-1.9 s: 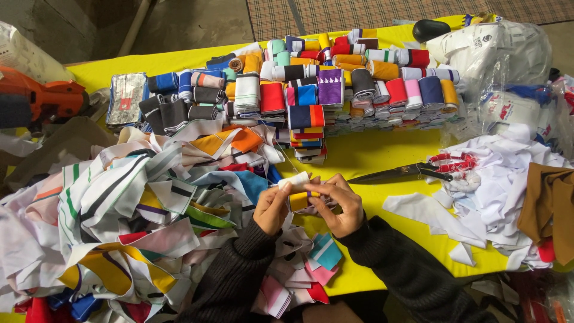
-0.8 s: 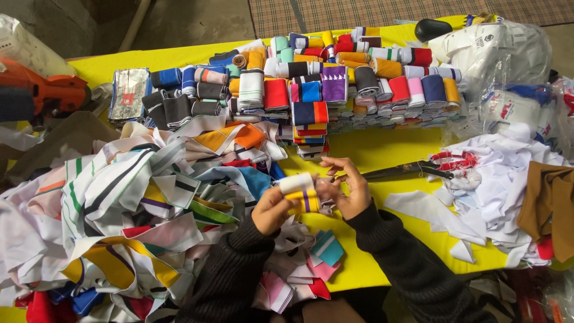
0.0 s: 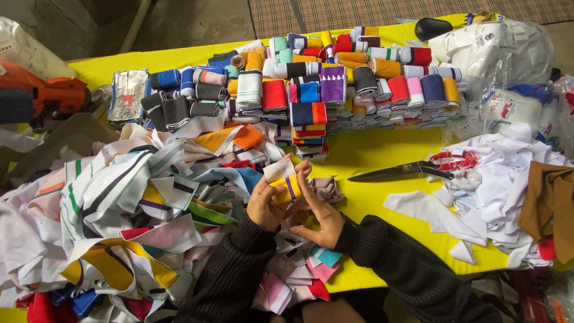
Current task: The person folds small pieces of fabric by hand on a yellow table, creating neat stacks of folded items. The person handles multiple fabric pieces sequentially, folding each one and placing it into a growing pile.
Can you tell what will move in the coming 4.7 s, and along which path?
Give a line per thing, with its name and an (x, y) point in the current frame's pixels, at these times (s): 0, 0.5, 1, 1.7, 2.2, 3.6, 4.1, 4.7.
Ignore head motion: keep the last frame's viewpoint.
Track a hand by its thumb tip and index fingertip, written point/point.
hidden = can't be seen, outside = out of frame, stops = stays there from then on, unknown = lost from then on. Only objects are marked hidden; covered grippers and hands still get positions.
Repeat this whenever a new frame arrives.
yellow and white fabric strip with purple stripe: (283, 181) (284, 185) (296, 191) (310, 188) (304, 186) (281, 88) (272, 94) (272, 94)
white fabric strip with black stripe: (289, 240) (289, 240) (289, 240) (289, 240) (289, 240) (289, 240) (289, 240) (301, 208)
left hand: (285, 186)/(289, 154) (287, 183)/(288, 155) (297, 184)/(303, 176) (304, 187)/(311, 186) (297, 185)/(285, 161) (272, 177)/(267, 161) (267, 174)/(261, 158) (286, 175)/(289, 166)
right hand: (290, 229)/(298, 175) (302, 204)/(302, 177) (311, 198)/(305, 192) (308, 193)/(312, 171) (315, 188)/(322, 181) (287, 95)/(285, 85) (302, 176)/(305, 176) (320, 185)/(317, 177)

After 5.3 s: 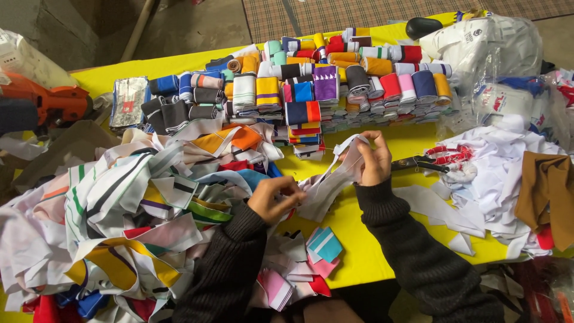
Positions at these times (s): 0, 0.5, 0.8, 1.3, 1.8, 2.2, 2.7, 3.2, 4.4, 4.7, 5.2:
white fabric strip with black stripe: (332, 179) (321, 183) (317, 188) (328, 179) (311, 192) (311, 202) (345, 198) stops
light blue fabric strip: (254, 180) (254, 180) (254, 180) (254, 180) (254, 180) (246, 188) (257, 219) (307, 221) (315, 225) (363, 197) (307, 221)
left hand: (307, 197)/(302, 198) (249, 162)/(237, 152) (296, 183)/(297, 167) (298, 183)/(300, 184) (226, 156)/(226, 143) (232, 184)/(230, 186) (304, 206)/(305, 211) (296, 206)/(290, 209) (302, 217)/(300, 216) (294, 209)/(289, 214) (309, 220)/(290, 224)
right hand: (358, 143)/(360, 137) (337, 146)/(335, 143) (348, 160)/(320, 154) (389, 147)/(362, 159) (319, 170)/(324, 161) (317, 178)/(318, 176) (311, 214)/(312, 211) (346, 201)/(343, 205) (325, 222)/(324, 231) (387, 164)/(380, 181) (315, 219)/(308, 218)

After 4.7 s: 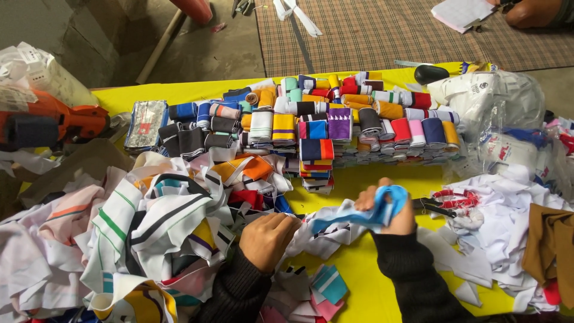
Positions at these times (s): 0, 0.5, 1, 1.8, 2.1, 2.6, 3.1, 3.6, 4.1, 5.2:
light blue fabric strip: (368, 212) (313, 232) (315, 221) (319, 224) (308, 218) (297, 224) (292, 221) (300, 226) (300, 221) (308, 216)
left hand: (299, 222)/(294, 227) (313, 234)/(294, 237) (316, 236)/(309, 210) (295, 217)/(296, 234) (301, 221)/(317, 245) (289, 208)/(308, 200) (285, 204)/(301, 206) (296, 210)/(314, 205) (276, 198)/(285, 203) (295, 201)/(290, 223)
right hand: (390, 184)/(383, 200) (319, 232)/(312, 232) (323, 233)/(306, 223) (323, 228)/(312, 237) (318, 231)/(318, 254) (305, 256)/(312, 265) (304, 235)/(311, 201) (300, 253)/(292, 243) (310, 246)/(303, 242) (314, 221)/(318, 223)

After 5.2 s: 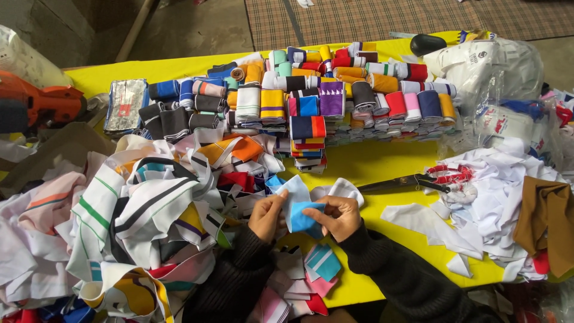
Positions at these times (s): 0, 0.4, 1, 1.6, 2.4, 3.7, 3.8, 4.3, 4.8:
light blue fabric strip: (299, 207) (297, 205) (290, 197) (291, 197) (289, 194) (296, 196) stops
left hand: (286, 190)/(281, 213) (280, 188)/(292, 194) (296, 202)/(292, 183) (291, 200)/(290, 181) (288, 198)/(285, 180) (299, 200)/(300, 181) (296, 198)/(296, 182) stops
right hand: (306, 211)/(310, 213) (298, 218)/(300, 211) (305, 211)/(314, 201) (305, 214)/(315, 197) (309, 208)/(311, 194) (309, 205)/(311, 197) (309, 204)/(313, 194) (310, 202)/(315, 194) (313, 212)/(301, 207)

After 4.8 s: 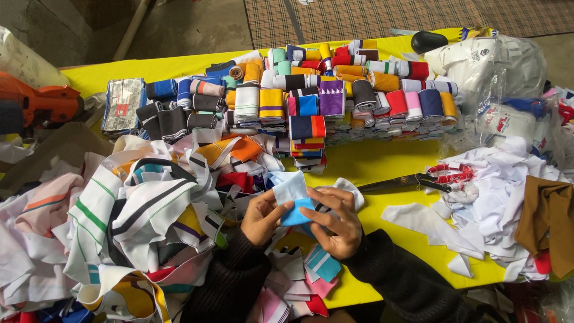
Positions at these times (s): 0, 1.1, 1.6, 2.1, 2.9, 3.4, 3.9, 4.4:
light blue fabric strip: (294, 201) (298, 204) (298, 202) (314, 224) (314, 217) (290, 189) (296, 197) (296, 198)
left hand: (293, 201)/(293, 184) (311, 210)/(315, 198) (298, 207)/(302, 197) (312, 244)/(318, 245) (308, 237)/(310, 236) (281, 191)/(281, 173) (297, 197)/(300, 185) (296, 194)/(299, 181)
right hand: (312, 214)/(300, 210) (310, 206)/(306, 202) (313, 202)/(315, 193) (315, 201)/(318, 173) (306, 193)/(308, 195) (319, 195)/(329, 204) (309, 211)/(314, 195) (307, 210)/(316, 195)

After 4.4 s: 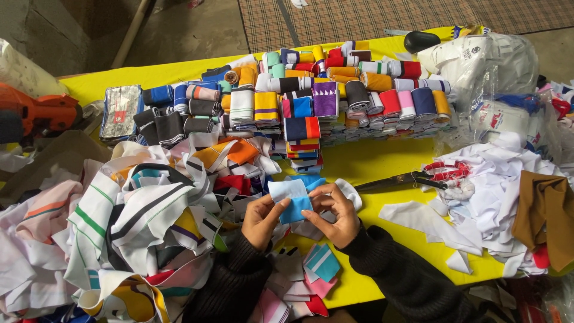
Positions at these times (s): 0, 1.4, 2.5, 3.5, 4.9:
left hand: (291, 196)/(294, 184) (298, 215)/(299, 192) (286, 200)/(289, 182) (288, 198)/(290, 183) (304, 208)/(306, 190)
right hand: (303, 212)/(311, 197) (307, 210)/(299, 207) (304, 208)/(306, 195) (303, 210)/(293, 210) (308, 206)/(304, 201)

